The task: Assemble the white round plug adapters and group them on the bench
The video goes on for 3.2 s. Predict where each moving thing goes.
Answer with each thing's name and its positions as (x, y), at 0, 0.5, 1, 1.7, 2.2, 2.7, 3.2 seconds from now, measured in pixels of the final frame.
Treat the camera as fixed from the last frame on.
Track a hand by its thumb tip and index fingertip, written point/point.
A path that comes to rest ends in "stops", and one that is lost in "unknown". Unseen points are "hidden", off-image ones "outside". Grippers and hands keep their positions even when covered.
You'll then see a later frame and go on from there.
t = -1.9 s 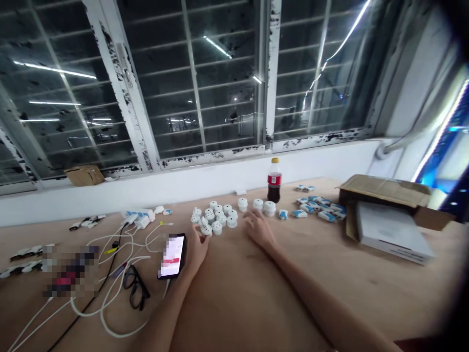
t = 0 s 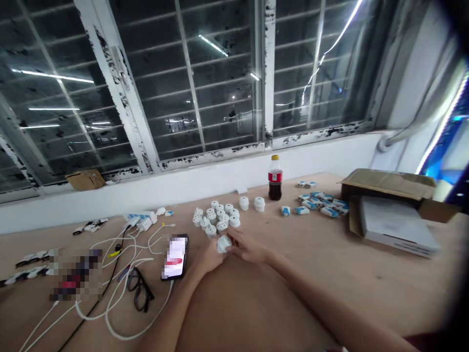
white round plug adapter: (224, 243) (223, 243) (221, 243) (225, 236) (214, 229) stops
left hand: (228, 249)/(228, 241) (228, 248)/(231, 240) (233, 247)/(227, 238) (223, 243)/(221, 233) (229, 246)/(231, 238) (225, 245)/(227, 237) (225, 245)/(224, 235)
right hand: (228, 247)/(222, 241) (228, 251)/(221, 240) (236, 226)/(232, 217) (240, 233)/(237, 229) (249, 226)/(248, 207) (255, 214)/(255, 197) (252, 209)/(251, 206)

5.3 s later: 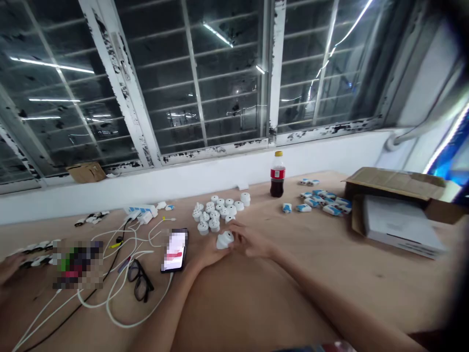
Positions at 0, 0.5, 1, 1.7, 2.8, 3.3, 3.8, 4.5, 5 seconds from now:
white round plug adapter: (224, 241) (221, 239) (218, 237) (218, 234) (214, 227) stops
white round plug adapter: (245, 198) (245, 198) (245, 198) (245, 198) (245, 200) (231, 238) (227, 240) (226, 241) (222, 240)
white round adapter cap: (228, 237) (227, 227) (231, 232) (233, 228) (222, 221) stops
left hand: (231, 246)/(231, 240) (230, 243)/(225, 233) (225, 241)/(221, 231) (218, 240)/(220, 231) (235, 249)/(239, 249) (234, 247)/(232, 230) (230, 248)/(230, 227) (231, 249)/(233, 230) (233, 244)/(229, 232)
right hand: (228, 245)/(221, 237) (230, 234)/(225, 224) (232, 236)/(228, 228) (234, 230)/(229, 228) (245, 206)/(240, 201) (231, 235)/(229, 232) (230, 242)/(225, 236) (230, 246)/(222, 236) (236, 230)/(232, 222)

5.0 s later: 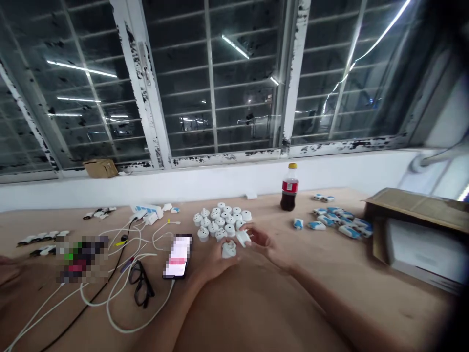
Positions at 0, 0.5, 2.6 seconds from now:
white round plug adapter: (229, 250) (219, 238) (211, 241)
left hand: (239, 256)/(235, 243) (222, 244)/(216, 235) (215, 243)/(211, 235)
right hand: (245, 242)/(241, 232) (247, 239)/(245, 236) (236, 237)/(232, 230)

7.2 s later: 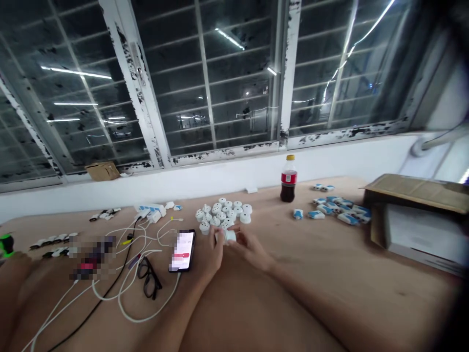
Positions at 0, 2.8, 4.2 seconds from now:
white round plug adapter: (224, 236) (262, 209) (267, 208)
white round adapter cap: (245, 218) (245, 218) (235, 230)
left hand: (219, 230)/(220, 234) (228, 238)/(222, 222) (229, 238)/(228, 226)
right hand: (229, 240)/(228, 233) (259, 212)/(258, 203) (237, 234)/(233, 226)

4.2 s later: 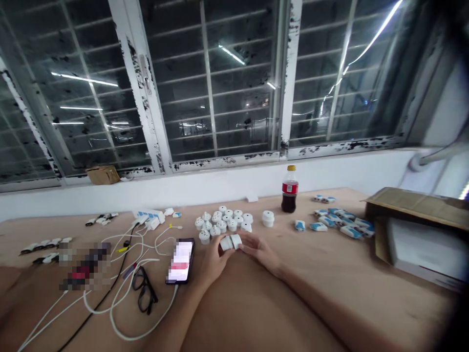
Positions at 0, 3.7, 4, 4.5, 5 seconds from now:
white round plug adapter: (226, 243) (251, 239) (265, 227) (266, 233) (267, 228)
white round plug adapter: hidden hidden (213, 235) (223, 240) (227, 246)
left hand: (229, 249)/(229, 236) (222, 248)/(223, 235) (221, 248)/(220, 231) (224, 250)/(222, 237) (231, 252)/(226, 239)
right hand: (239, 245)/(234, 237) (249, 242)/(247, 231) (265, 232)/(263, 220) (260, 239)/(257, 234) (246, 236)/(242, 223)

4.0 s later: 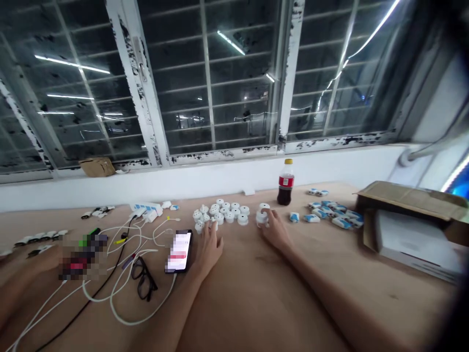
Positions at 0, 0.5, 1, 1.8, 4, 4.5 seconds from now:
white round plug adapter: (211, 226) (221, 231) (224, 237) (223, 235) (230, 245) (226, 242)
white round adapter cap: (243, 220) (243, 220) (242, 220) (240, 229) (235, 247) (230, 243)
left hand: (219, 239)/(217, 222) (222, 240)/(220, 228) (228, 242)/(223, 230) (230, 241)/(226, 226) (235, 244)/(233, 239) (227, 238)/(227, 235)
right hand: (262, 223)/(259, 212) (257, 229)/(254, 224) (243, 227)/(239, 215) (239, 229)/(236, 224) (233, 231)/(238, 255) (229, 237)/(228, 246)

